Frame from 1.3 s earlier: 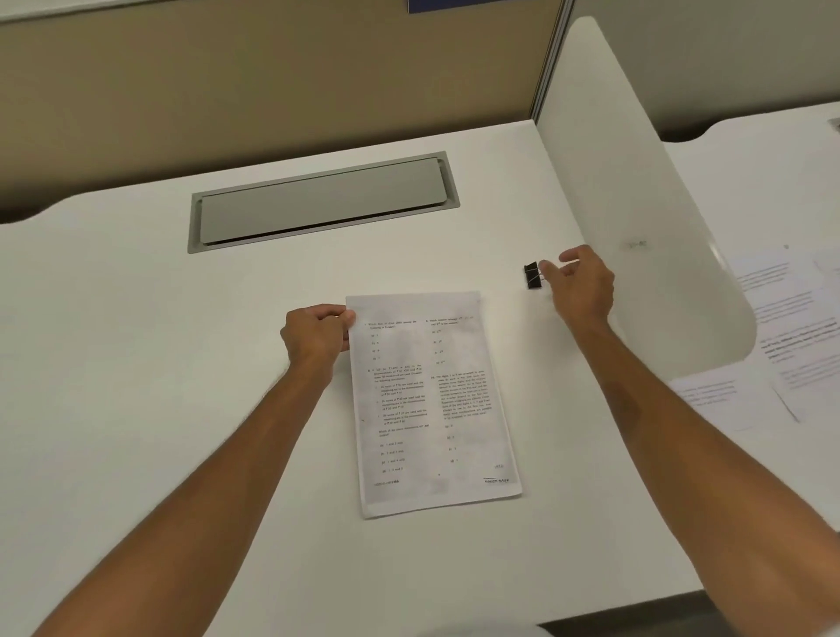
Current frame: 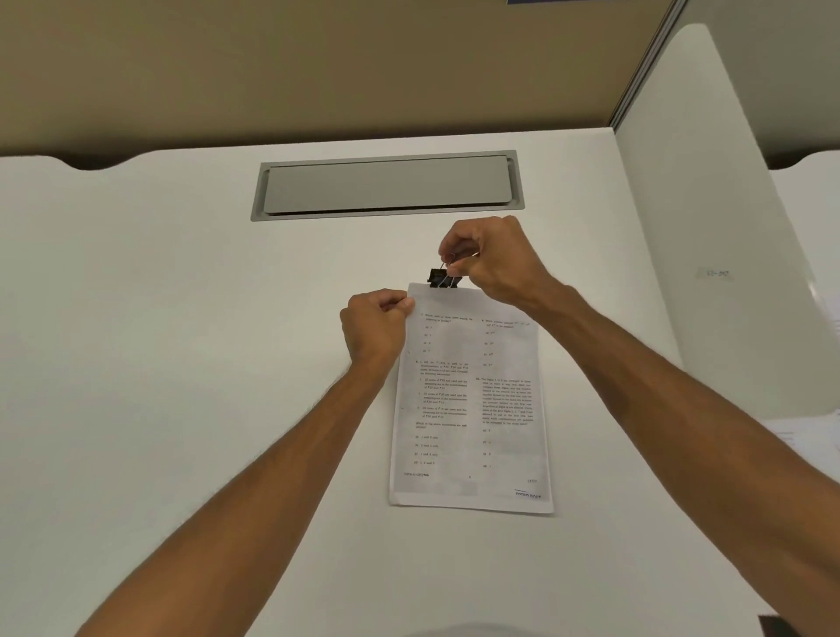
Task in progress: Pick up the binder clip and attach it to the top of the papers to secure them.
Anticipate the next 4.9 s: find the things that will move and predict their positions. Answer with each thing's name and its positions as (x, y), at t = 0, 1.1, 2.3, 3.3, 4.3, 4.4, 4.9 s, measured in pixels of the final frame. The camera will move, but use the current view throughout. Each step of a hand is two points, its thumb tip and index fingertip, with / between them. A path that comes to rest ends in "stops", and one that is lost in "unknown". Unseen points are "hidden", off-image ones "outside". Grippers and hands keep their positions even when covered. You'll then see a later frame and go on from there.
black binder clip: (444, 278) (451, 281) (439, 284) (421, 288) (402, 273) (416, 263) (507, 218)
stack of printed papers: (472, 394) (471, 396) (470, 394) (468, 393) (473, 378) (486, 369) (570, 319)
left hand: (408, 298)/(406, 298) (409, 300)/(409, 300) (410, 297)/(408, 296) (407, 301)/(405, 303) (386, 306)/(390, 311) (403, 339)/(408, 341) (496, 322)/(500, 318)
right hand: (455, 273)/(445, 259) (458, 273)/(451, 257) (453, 273)/(448, 265) (424, 283)/(417, 247) (532, 385)/(523, 366) (544, 379)/(536, 359) (633, 321)/(635, 311)

